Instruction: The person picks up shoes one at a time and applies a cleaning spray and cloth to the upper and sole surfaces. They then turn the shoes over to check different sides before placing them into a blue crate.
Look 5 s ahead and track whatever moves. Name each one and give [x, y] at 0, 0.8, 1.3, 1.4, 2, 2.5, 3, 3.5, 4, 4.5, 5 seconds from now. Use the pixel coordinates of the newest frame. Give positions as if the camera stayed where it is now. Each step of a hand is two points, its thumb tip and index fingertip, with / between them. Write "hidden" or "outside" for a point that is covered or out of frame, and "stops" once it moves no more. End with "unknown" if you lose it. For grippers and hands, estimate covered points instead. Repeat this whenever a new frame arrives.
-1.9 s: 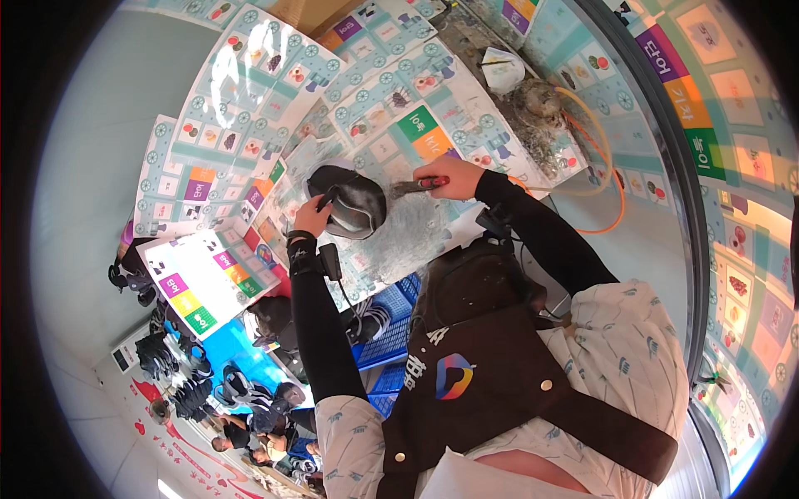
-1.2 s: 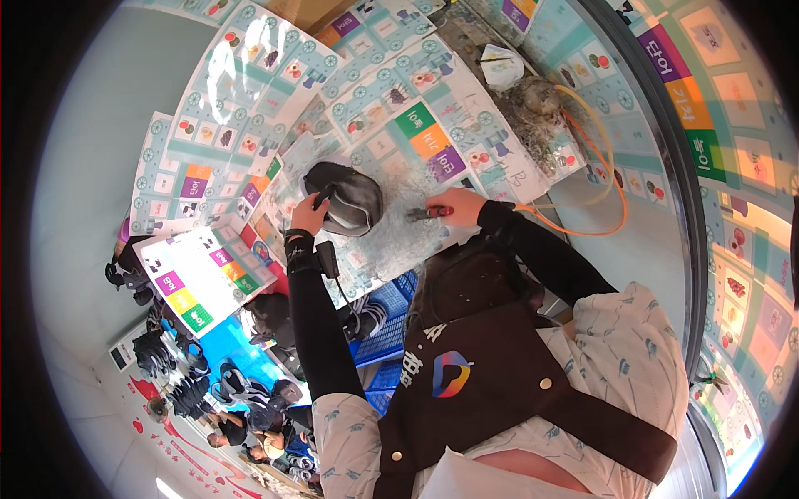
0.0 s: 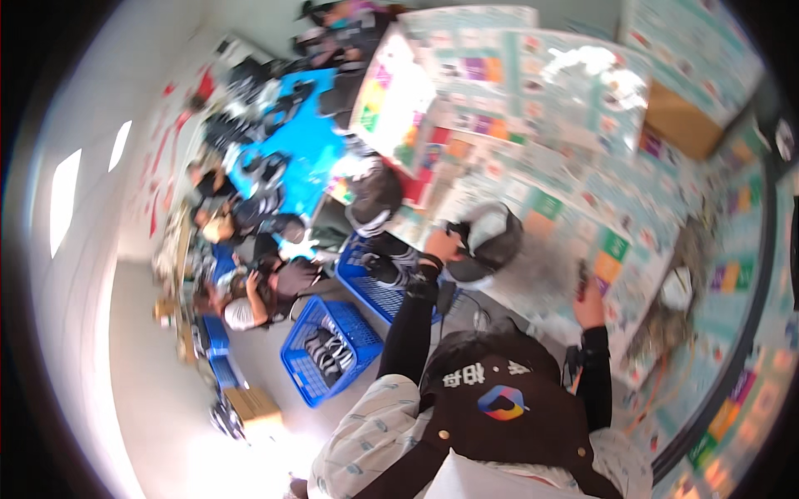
black and gray shoe upper: [484, 241] [347, 277] [322, 214] [296, 216] [304, 203] stops
red-handled spray gun with hose: [583, 277] [601, 276] stops
black and gray shoe upper: hidden hidden hidden hidden [366, 188] [361, 184] [350, 166] [393, 219] [498, 277] [517, 295] [514, 288]
left hand: [457, 231]/[447, 238] [343, 279]/[350, 282] [327, 213]/[324, 215] [300, 218]/[296, 223] [341, 194]/[333, 185] [347, 189]/[346, 181] [333, 179]/[332, 170] [375, 226]/[368, 214] [482, 253]/[486, 242] [495, 267]/[499, 261] [493, 243]/[492, 246]
right hand: [582, 288]/[584, 275] [545, 269]/[552, 261] [547, 281]/[556, 273] [540, 274]/[547, 266] [532, 279]/[542, 269] [509, 284]/[517, 275] [446, 250]/[449, 245] [397, 210]/[402, 187] [521, 257]/[526, 247] [547, 277]/[549, 274] [548, 259]/[549, 262]

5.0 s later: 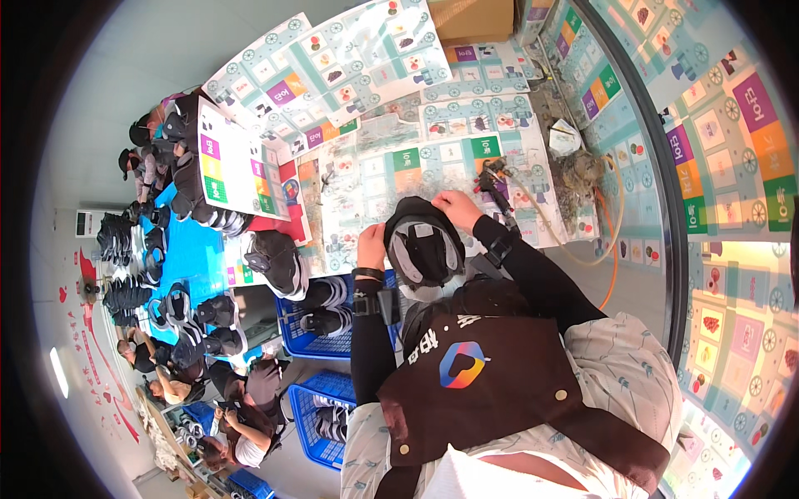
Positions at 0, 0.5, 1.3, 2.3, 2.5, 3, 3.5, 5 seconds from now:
red-handled spray gun with hose: [494, 185] [494, 185] [494, 185] [453, 202] [456, 191] [462, 196] [463, 205] [458, 218]
black and gray shoe upper: [423, 246] [392, 232] [422, 201] [416, 197] stops
left hand: [376, 222]/[379, 226] [328, 199]/[341, 189] [387, 197]/[385, 200] [389, 178]/[385, 182] [391, 179]/[382, 184] [395, 176]/[382, 186] [393, 176]/[381, 185] [392, 187]/[387, 178]
right hand: [430, 200]/[433, 202] [413, 177]/[411, 162] [456, 227]/[463, 222] [464, 205]/[460, 198] [463, 198]/[458, 192] [472, 201]/[469, 196] [475, 206]/[468, 200] [471, 221]/[464, 211]

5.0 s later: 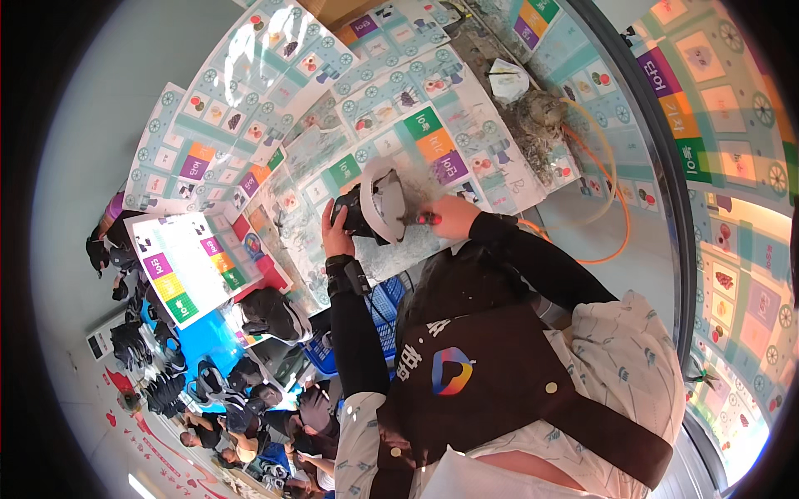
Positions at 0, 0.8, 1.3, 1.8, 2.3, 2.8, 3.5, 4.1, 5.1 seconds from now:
red-handled spray gun with hose: [422, 218] [423, 222] [444, 186] [413, 204] [419, 204] [412, 220] [417, 216] [422, 220] [463, 172]
black and gray shoe upper: [372, 206] [370, 221] [374, 204] [367, 213] [366, 224] [368, 233] [369, 233] [368, 232] [326, 223]
left hand: [343, 207]/[336, 197] [336, 218]/[338, 208] [334, 185]/[343, 183] [335, 195]/[334, 200] [334, 206]/[335, 212] [335, 218]/[338, 224] [337, 219]/[341, 224] [336, 218]/[340, 224] [310, 215]/[302, 196]
right hand: [437, 217]/[425, 208] [437, 227]/[429, 219] [453, 196]/[447, 186] [423, 207]/[415, 201] [427, 206]/[424, 201] [419, 225]/[413, 216] [423, 226]/[416, 217] [428, 229]/[424, 223] [475, 186]/[465, 174]

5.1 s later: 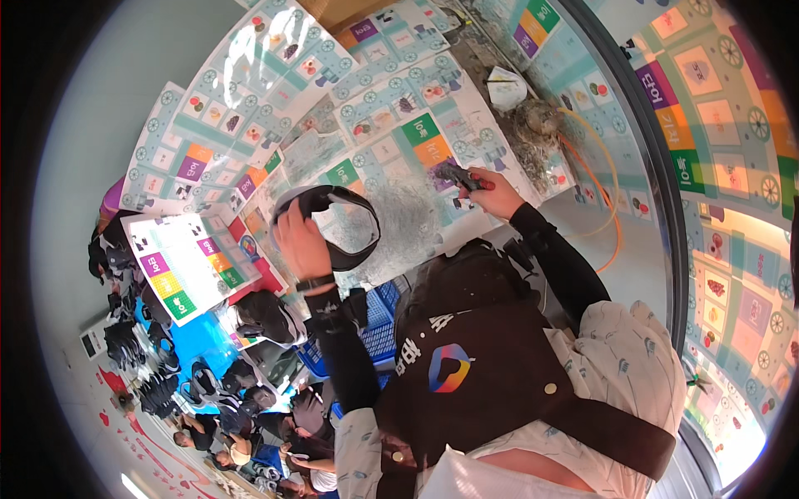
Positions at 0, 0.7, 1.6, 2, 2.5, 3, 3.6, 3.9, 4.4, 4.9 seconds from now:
red-handled spray gun with hose: [462, 178] [427, 207] [434, 182] [440, 194] [439, 198] [437, 205] [463, 168] [467, 172] [467, 172] [457, 167]
black and gray shoe upper: [325, 225] [360, 201] [345, 167] [368, 175] [369, 200] [371, 210] [353, 216] [362, 216] [364, 225] [367, 216]
left hand: [309, 217]/[302, 197] [382, 165]/[376, 166] [367, 169]/[361, 152] [395, 171]/[388, 160] [388, 217]/[377, 210] [393, 232]/[380, 223] [347, 224]/[341, 226] [329, 243]/[327, 233] [324, 255]/[319, 242] [329, 231]/[328, 224]
right hand: [473, 193]/[463, 181] [440, 215]/[432, 208] [450, 194]/[437, 178] [454, 198]/[446, 187] [449, 205]/[441, 189] [448, 209]/[434, 200] [470, 184]/[470, 165] [409, 195]/[417, 177] [400, 175]/[403, 190] [457, 184]/[467, 157]

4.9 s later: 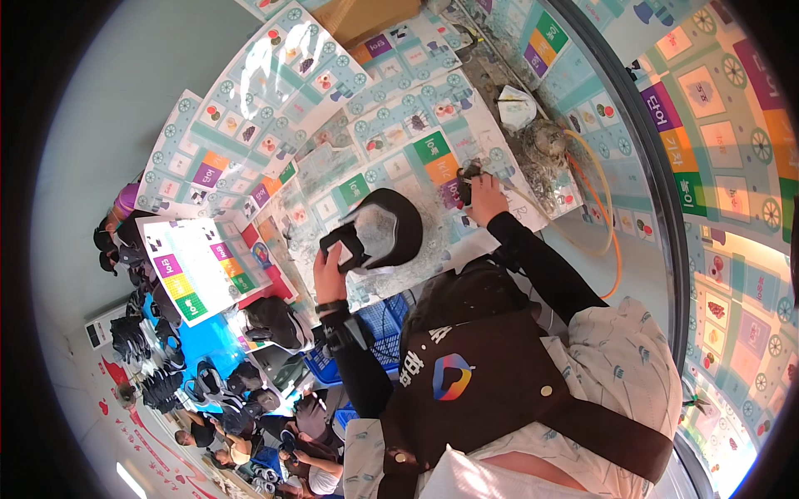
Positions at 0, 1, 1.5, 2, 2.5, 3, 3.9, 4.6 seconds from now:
red-handled spray gun with hose: [467, 185] [437, 239] [446, 236] [451, 231] [450, 229] [455, 213] [441, 223] [449, 200]
black and gray shoe upper: [377, 232] [373, 218] [372, 219] [359, 210] [361, 209] [355, 199] [361, 201] [364, 200]
left hand: [339, 245]/[339, 238] [353, 220]/[352, 221] [352, 220]/[349, 222] [339, 213]/[326, 204] [343, 207]/[328, 198] [334, 195]/[330, 184] [349, 191]/[339, 185] [350, 191]/[339, 185]
right hand: [466, 202]/[477, 175] [452, 246]/[445, 238] [460, 242]/[456, 234] [465, 242]/[455, 229] [463, 236]/[458, 230] [467, 228]/[456, 210] [456, 225]/[449, 220] [462, 207]/[456, 202]

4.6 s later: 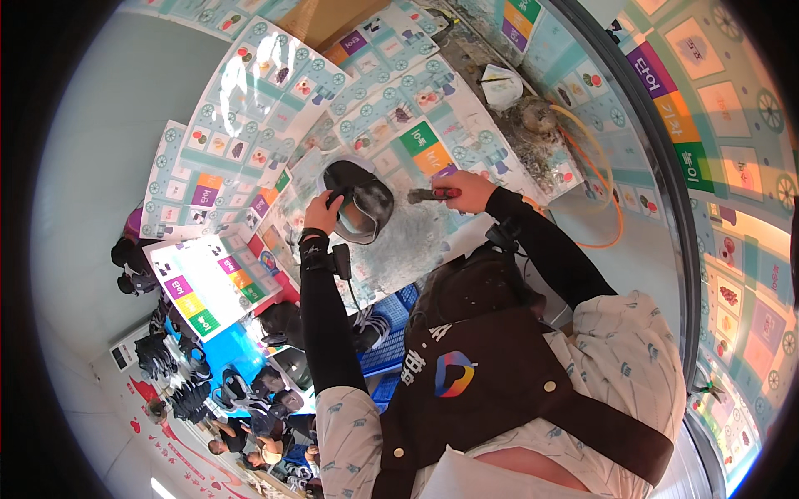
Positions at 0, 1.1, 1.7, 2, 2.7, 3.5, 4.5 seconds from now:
red-handled spray gun with hose: [432, 195] [443, 170] stops
black and gray shoe upper: [357, 201] [235, 400] [205, 382] stops
black and gray shoe upper: hidden [273, 353] [271, 343] [274, 342] [260, 378] [269, 426] [302, 394]
nested stack of black and gray shoe uppers: [282, 324] [282, 324] [282, 324] [293, 332] [295, 358] [309, 353] [296, 327]
left hand: [338, 195]/[329, 191] [243, 405]/[239, 407] [303, 333]/[291, 336] [283, 324]/[270, 324] [268, 374]/[265, 372] [285, 432]/[289, 430] [296, 376]/[288, 366]
right hand: [447, 199]/[440, 195] [422, 181]/[415, 174] [416, 211]/[412, 202] [411, 244]/[405, 234] [304, 340]/[305, 326] [301, 339]/[300, 335] [285, 355]/[276, 345]

